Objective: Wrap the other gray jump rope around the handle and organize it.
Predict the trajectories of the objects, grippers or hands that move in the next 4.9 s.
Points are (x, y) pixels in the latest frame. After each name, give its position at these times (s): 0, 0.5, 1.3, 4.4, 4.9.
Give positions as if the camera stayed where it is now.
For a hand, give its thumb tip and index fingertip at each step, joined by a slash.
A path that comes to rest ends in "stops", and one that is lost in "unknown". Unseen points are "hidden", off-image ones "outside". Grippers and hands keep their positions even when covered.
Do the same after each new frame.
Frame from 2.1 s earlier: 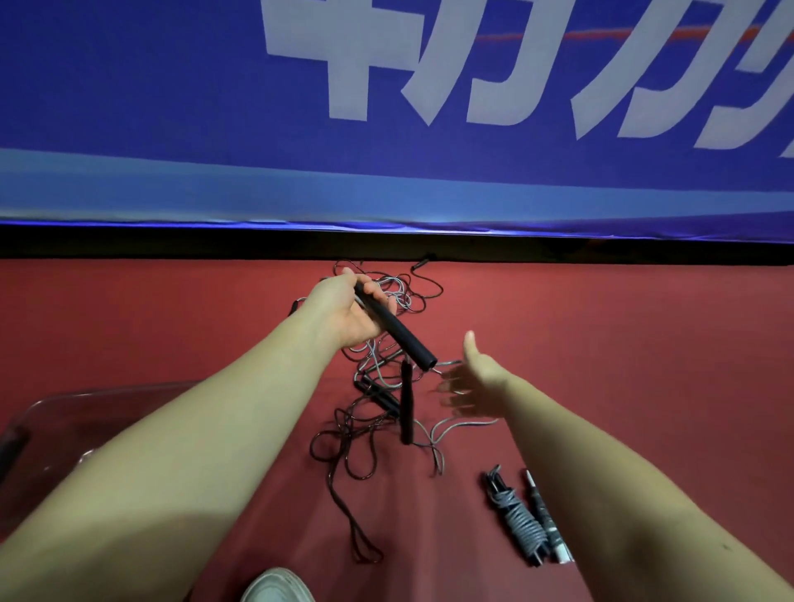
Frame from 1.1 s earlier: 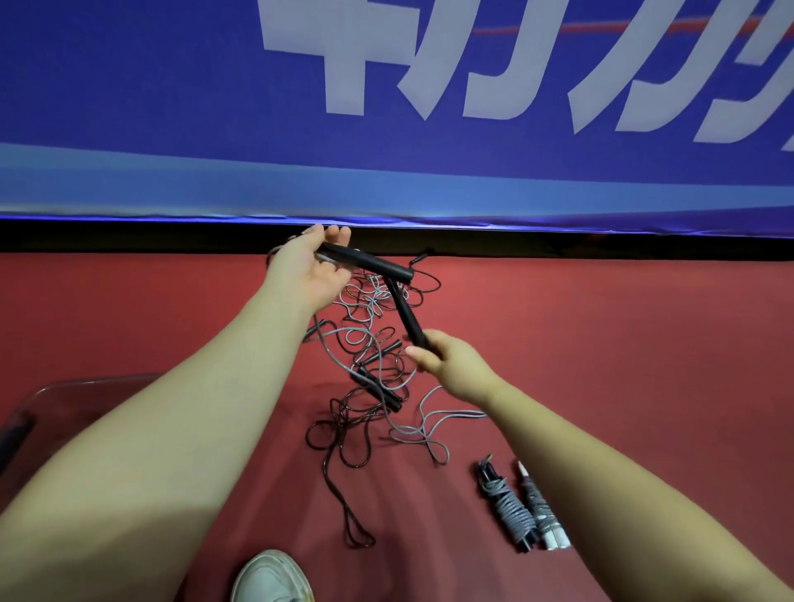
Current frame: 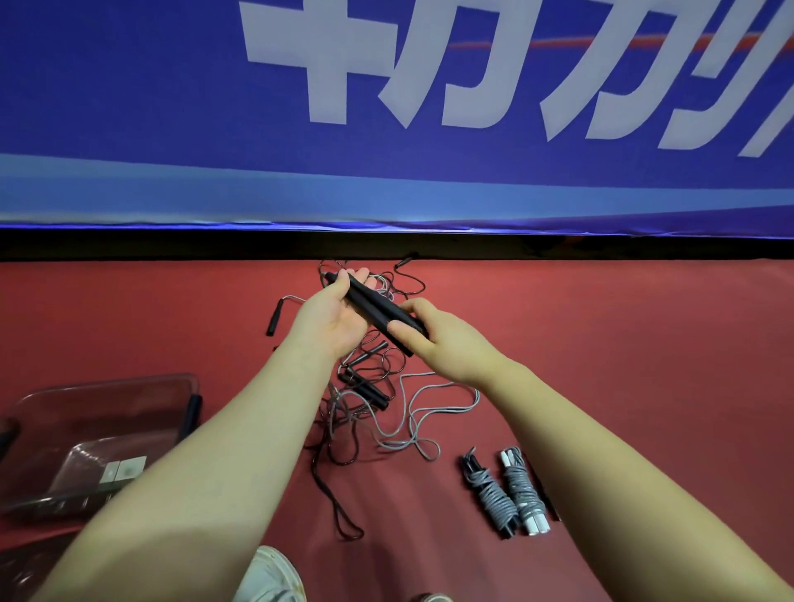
gray jump rope with black handles: (378, 308) (386, 300) (405, 272) hidden (354, 399)
left hand: (351, 272)/(368, 269) (364, 278)/(374, 276) (362, 292)/(364, 276) unknown
right hand: (387, 322)/(393, 318) (406, 338)/(410, 319) (445, 256)/(437, 247) unknown

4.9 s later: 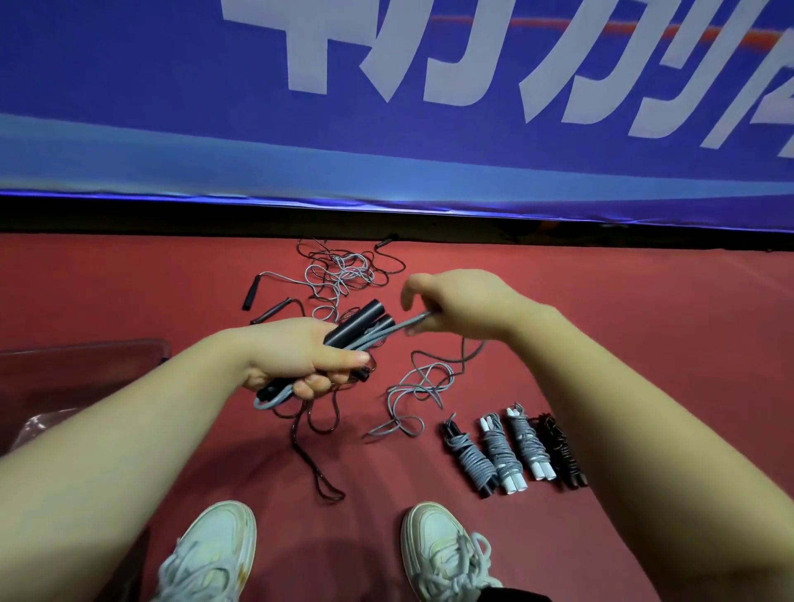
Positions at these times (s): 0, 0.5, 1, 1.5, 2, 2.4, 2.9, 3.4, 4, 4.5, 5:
gray jump rope with black handles: (337, 343) (332, 342) (327, 349) (335, 323) (303, 305) (307, 313) (265, 260) (307, 276) (313, 269) (317, 322) (343, 370)
right hand: (400, 327)/(401, 300) (411, 289)/(428, 309) (406, 298)/(427, 308) (386, 290)/(392, 324) (374, 321)/(386, 338) (396, 317)/(392, 317) (410, 305)/(404, 322) (427, 331)/(427, 318) (353, 301)/(351, 306) (354, 303)/(360, 307) (354, 328)/(360, 326)

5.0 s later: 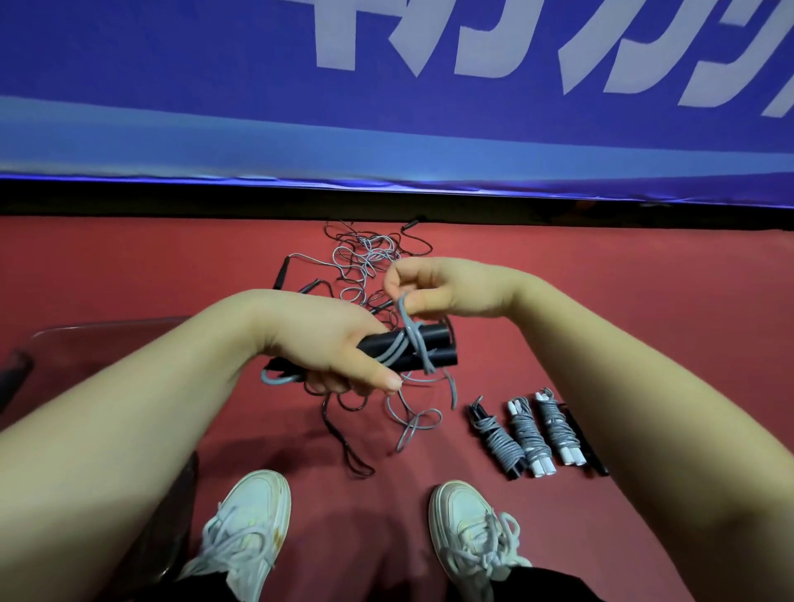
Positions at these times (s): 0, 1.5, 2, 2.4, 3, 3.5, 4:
gray jump rope with black handles: (378, 349) (338, 281) (398, 345) (340, 250) (323, 283) (372, 348) (360, 248)
left hand: (400, 384)/(377, 378) (345, 298)/(323, 297) (408, 377)/(381, 364) (362, 273)/(347, 269) (331, 302)/(326, 300) (369, 370)/(357, 364) (367, 271)/(352, 272)
right hand: (389, 307)/(394, 306) (417, 267)/(403, 265) (395, 292)/(397, 285) (407, 299)/(404, 317) (401, 265)/(403, 259) (384, 284)/(390, 266) (386, 305)/(394, 319)

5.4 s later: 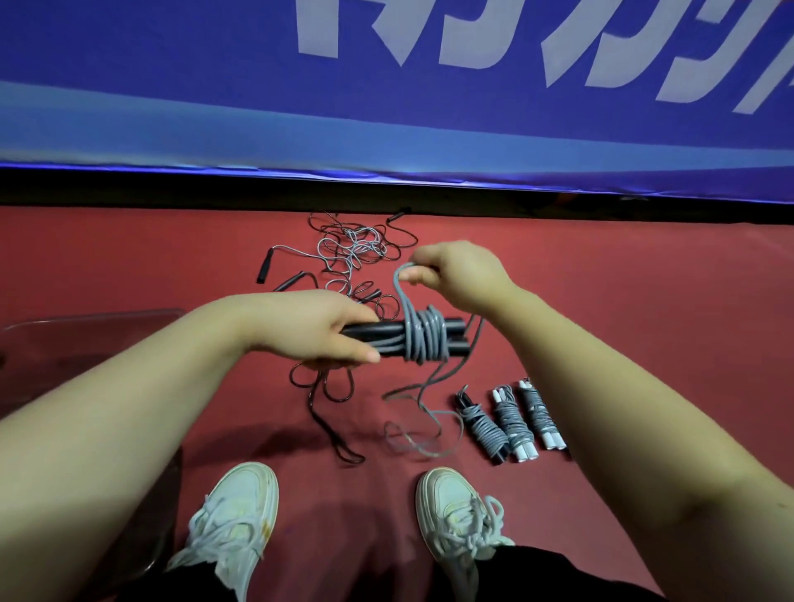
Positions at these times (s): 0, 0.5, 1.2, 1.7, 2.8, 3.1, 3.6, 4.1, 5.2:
gray jump rope with black handles: (391, 338) (365, 249) (370, 329) (398, 335) (359, 321) (382, 351) (391, 247) (317, 265) (399, 319)
left hand: (380, 356)/(362, 352) (358, 275)/(347, 265) (356, 340)/(349, 320) (371, 349)/(378, 332) (346, 330)/(333, 318) (360, 359)/(353, 343) (376, 266)/(362, 262) (309, 282)/(295, 278) (368, 310)/(364, 313)
right hand: (396, 274)/(415, 271) (384, 301)/(390, 309) (391, 283)/(390, 277) (384, 297)/(383, 286) (372, 279)/(375, 264) (376, 303)/(389, 279) (384, 284)/(386, 313) (374, 314)/(379, 317) (406, 267)/(419, 270)

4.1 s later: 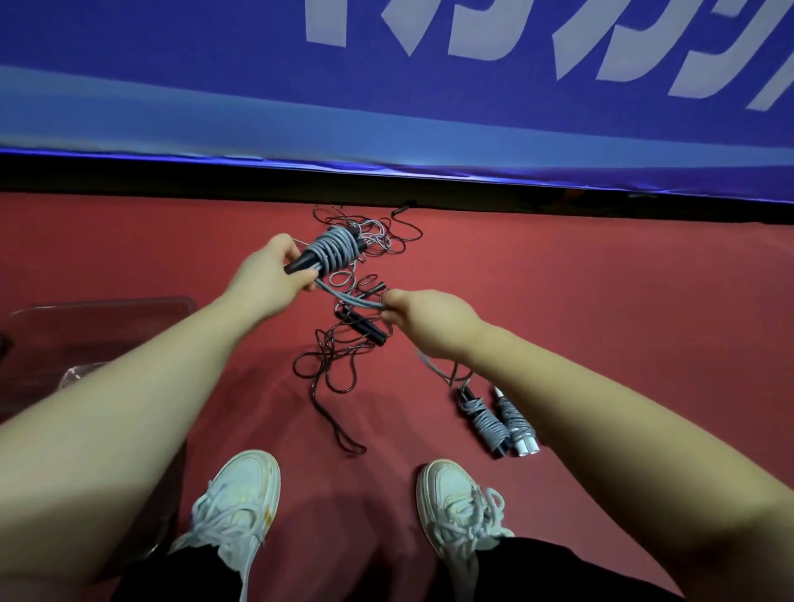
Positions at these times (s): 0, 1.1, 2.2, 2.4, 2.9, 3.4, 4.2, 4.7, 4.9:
gray jump rope with black handles: (323, 254) (404, 309) (355, 280) (381, 310) (388, 308) (391, 259) (370, 244) (374, 243) (364, 241)
left hand: (314, 272)/(300, 268) (374, 298)/(370, 303) (341, 284)/(338, 277) (357, 301)/(357, 295) (343, 277)/(357, 269) (377, 305)/(384, 293) (347, 276)/(368, 254) (380, 236)/(379, 244) (373, 244)/(378, 253)
right hand: (379, 305)/(383, 308) (412, 258)/(425, 261) (369, 285)/(370, 279) (373, 272)/(379, 261) (379, 271)/(353, 298) (392, 226)/(404, 257) (403, 218)/(413, 259) (403, 231)/(408, 266) (421, 252)/(434, 279)

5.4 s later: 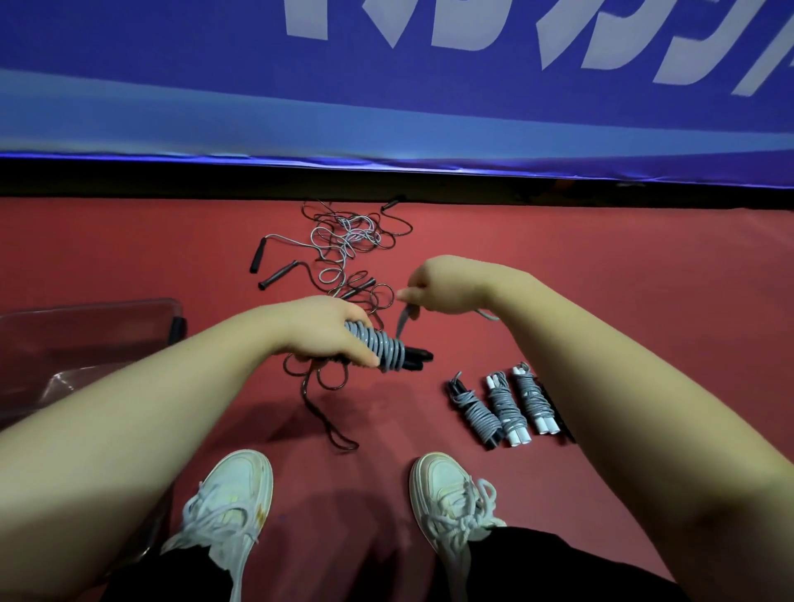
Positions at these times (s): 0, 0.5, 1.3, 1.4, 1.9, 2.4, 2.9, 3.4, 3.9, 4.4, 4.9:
gray jump rope with black handles: (372, 346) (342, 274) (360, 271) (358, 260) (350, 248) (340, 241) (319, 225) (333, 225) (350, 238) (357, 231) (367, 255)
left hand: (380, 362)/(375, 344) (352, 270)/(353, 278) (375, 261)/(382, 264) (358, 245)/(368, 240) (372, 274)/(359, 212) (345, 268)/(360, 201) (343, 259)/(333, 183) (356, 245)/(337, 182) (367, 241)/(366, 179) (377, 221)/(387, 175) (369, 196)/(374, 191)
right hand: (394, 291)/(414, 312) (390, 246)/(381, 258) (390, 268)/(400, 292) (384, 250)/(388, 277) (384, 223)/(386, 261) (415, 203)/(418, 209) (420, 187)/(407, 187) (408, 180)/(392, 167) (396, 190)/(382, 196) (400, 171)/(386, 170) (382, 184)/(379, 160)

